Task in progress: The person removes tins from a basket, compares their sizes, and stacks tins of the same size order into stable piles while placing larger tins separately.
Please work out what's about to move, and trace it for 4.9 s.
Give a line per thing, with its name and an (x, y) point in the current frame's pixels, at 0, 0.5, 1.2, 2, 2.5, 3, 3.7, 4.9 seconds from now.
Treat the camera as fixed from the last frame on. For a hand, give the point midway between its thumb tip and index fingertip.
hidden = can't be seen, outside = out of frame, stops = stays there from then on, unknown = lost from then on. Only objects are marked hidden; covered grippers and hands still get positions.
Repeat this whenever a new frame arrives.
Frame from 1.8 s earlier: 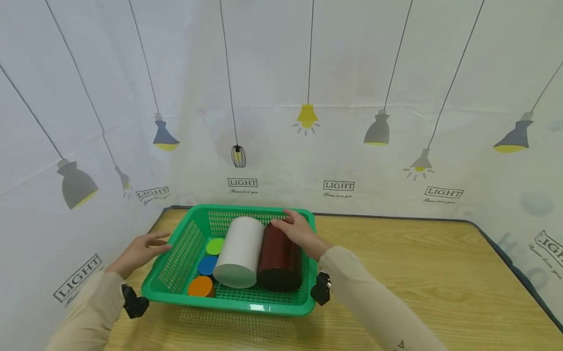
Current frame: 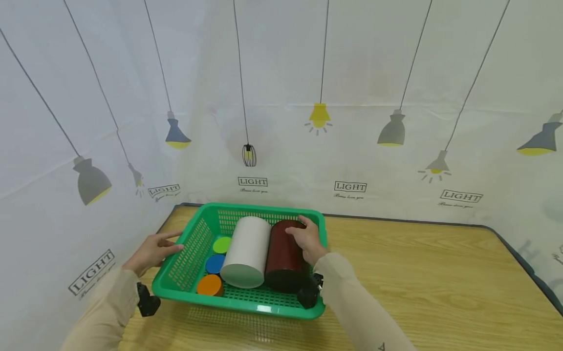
large dark red tin: (287, 255) (286, 255) (284, 255) (283, 256) (283, 253) (283, 243) (301, 234) (408, 229)
right hand: (294, 219) (293, 223) (289, 232) (286, 236) (285, 232) (283, 222) (304, 211) (406, 207)

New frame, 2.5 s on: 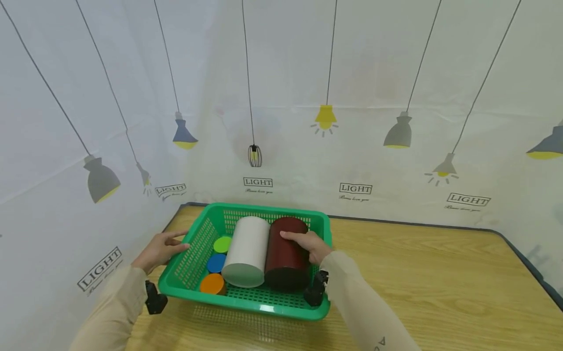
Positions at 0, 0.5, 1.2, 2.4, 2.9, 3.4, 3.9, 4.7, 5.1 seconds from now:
large dark red tin: (288, 253) (288, 244) (306, 235) (414, 232) (430, 237) (433, 241) stops
right hand: (289, 233) (288, 223) (309, 211) (413, 209) (430, 214) (433, 219) (427, 222) (434, 229) (434, 236)

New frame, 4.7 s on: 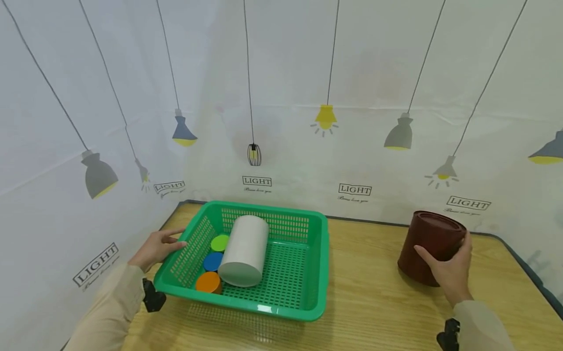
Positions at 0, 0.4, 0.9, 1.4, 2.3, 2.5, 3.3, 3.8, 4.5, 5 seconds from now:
right hand: (433, 232) (432, 239) (432, 240) (440, 238) (404, 222) (377, 219) (297, 200) (275, 194) (263, 219) (260, 228)

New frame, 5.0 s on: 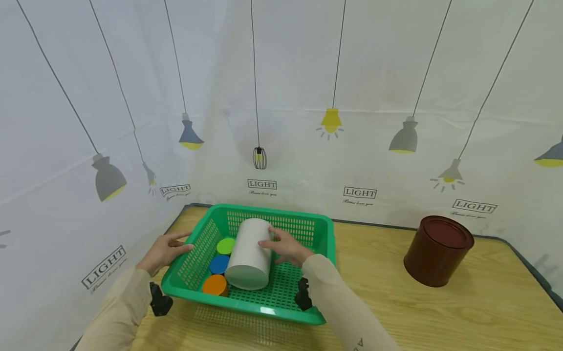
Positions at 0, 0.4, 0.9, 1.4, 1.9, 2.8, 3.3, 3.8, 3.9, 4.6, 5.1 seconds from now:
large white tin: (251, 253) (255, 254) (262, 255) (270, 256) (276, 256) (278, 251) (288, 222) (345, 232) (360, 237) (445, 279) (473, 304)
right hand: (266, 231) (269, 233) (272, 234) (276, 231) (277, 234) (278, 229) (295, 203) (358, 215) (372, 219) (461, 261) (490, 286)

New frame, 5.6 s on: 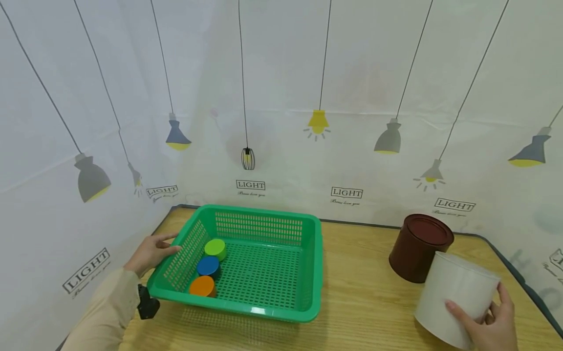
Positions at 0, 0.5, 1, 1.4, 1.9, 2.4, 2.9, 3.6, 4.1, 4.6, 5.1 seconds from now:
large white tin: (457, 298) (453, 298) (452, 295) (452, 293) (452, 288) stops
right hand: (467, 281) (457, 284) (451, 284) (452, 286) (457, 279) (486, 261) (355, 226) (245, 222) (232, 230) (223, 238) (225, 239)

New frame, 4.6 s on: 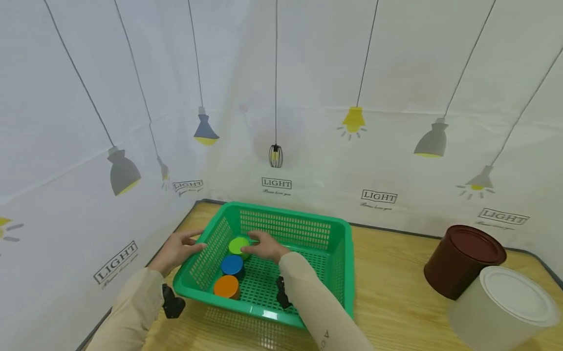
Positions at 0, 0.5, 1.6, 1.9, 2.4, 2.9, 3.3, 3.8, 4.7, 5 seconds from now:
small lime green tin: (239, 248) (240, 248) (243, 254) (245, 256) (248, 262) (248, 262) (251, 259) (261, 240) (354, 233) (378, 242)
right hand: (247, 237) (249, 239) (251, 247) (249, 247) (254, 254) (249, 256) (253, 253) (264, 235) (352, 227) (375, 236)

